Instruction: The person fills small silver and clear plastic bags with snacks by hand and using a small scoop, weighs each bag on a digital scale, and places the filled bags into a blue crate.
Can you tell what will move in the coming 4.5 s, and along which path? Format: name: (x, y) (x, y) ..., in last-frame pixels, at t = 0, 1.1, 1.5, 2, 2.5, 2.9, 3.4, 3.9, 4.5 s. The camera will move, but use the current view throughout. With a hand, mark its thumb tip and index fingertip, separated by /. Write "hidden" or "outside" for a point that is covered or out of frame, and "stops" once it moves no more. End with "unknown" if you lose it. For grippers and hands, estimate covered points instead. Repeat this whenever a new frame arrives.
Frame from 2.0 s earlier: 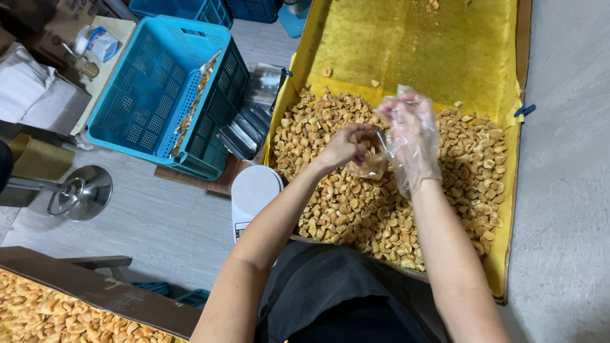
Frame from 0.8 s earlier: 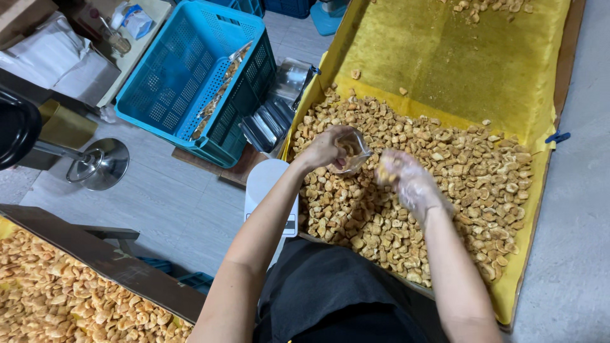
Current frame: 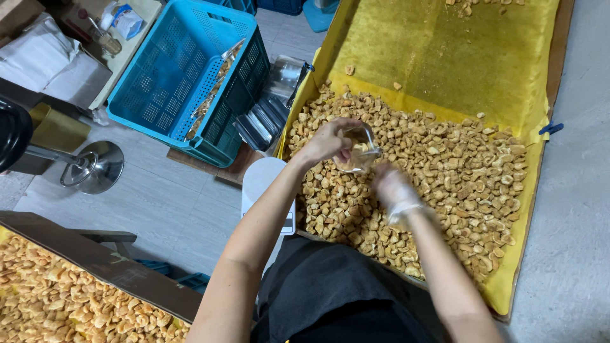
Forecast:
silver and clear plastic snack bag: (356, 151) (359, 151) (364, 152) (357, 148) (345, 146) (353, 156) (366, 162) (341, 157) (339, 178)
left hand: (348, 146)/(360, 123) (350, 150)/(365, 128) (358, 148)/(374, 123) (348, 133)/(359, 114) (338, 134)/(344, 115) (343, 153)/(354, 126) (354, 157)/(366, 136) (330, 155)/(340, 130) (329, 178)/(332, 151)
right hand: (403, 172)/(402, 165) (385, 149)/(379, 121) (389, 147)/(385, 126) (405, 124)/(399, 108) (368, 229)/(374, 206) (369, 213)/(375, 209) (370, 143)/(367, 137) (407, 171)/(400, 166) (393, 198)/(390, 188)

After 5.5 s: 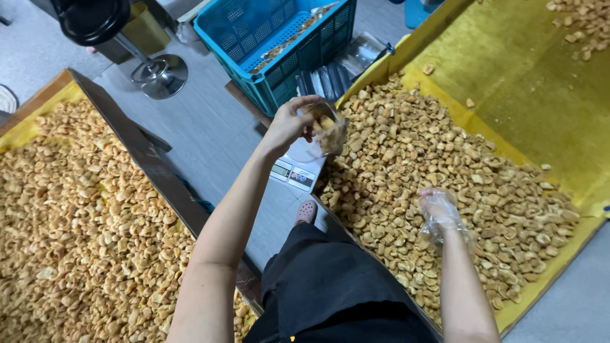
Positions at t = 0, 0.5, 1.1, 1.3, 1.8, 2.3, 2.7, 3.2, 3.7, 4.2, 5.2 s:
silver and clear plastic snack bag: (327, 130) (298, 124) (282, 117) (279, 114) (298, 123) (308, 101) (329, 83) (329, 101) (331, 177) (346, 124) (348, 96)
left hand: (311, 123)/(320, 101) (284, 118)/(289, 97) (274, 112)/(276, 94) (272, 111)/(269, 87) (290, 140)/(294, 112) (304, 66)/(294, 65) (317, 41)/(305, 40) (334, 73)/(324, 58) (334, 128)/(330, 122) (339, 103)/(335, 101) (343, 130)/(328, 82)
right hand: (420, 201)/(419, 193) (391, 186)/(390, 179) (379, 182)/(379, 176) (374, 176)/(377, 166) (340, 151)/(342, 136) (341, 150)/(337, 149) (362, 126)/(344, 117) (352, 155)/(338, 144) (347, 133)/(347, 120) (386, 141)/(377, 140) (366, 163)/(367, 174)

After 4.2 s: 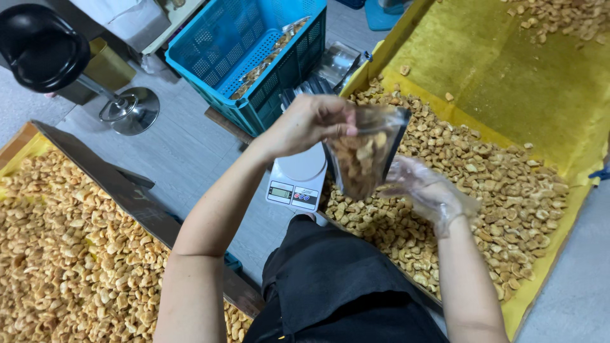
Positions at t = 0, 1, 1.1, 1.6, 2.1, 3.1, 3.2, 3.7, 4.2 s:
silver and clear plastic snack bag: (363, 152) (354, 119) (350, 123) (354, 116) (387, 125) (356, 215) (351, 213) (346, 214) (350, 222)
left hand: (355, 133)/(348, 130) (353, 154)/(331, 108) (348, 157)/(327, 113) (350, 150)/(331, 104) (376, 159)/(357, 101) (346, 215)/(336, 148) (340, 183)/(331, 119) (349, 169)/(350, 156) (347, 186)/(341, 176)
right hand: (399, 160)/(387, 158) (369, 176)/(371, 186) (361, 184)/(364, 193) (388, 177)/(388, 175) (429, 101)/(438, 85) (378, 171)/(375, 161) (371, 174)/(370, 162) (372, 168)/(371, 165) (373, 177)/(372, 175)

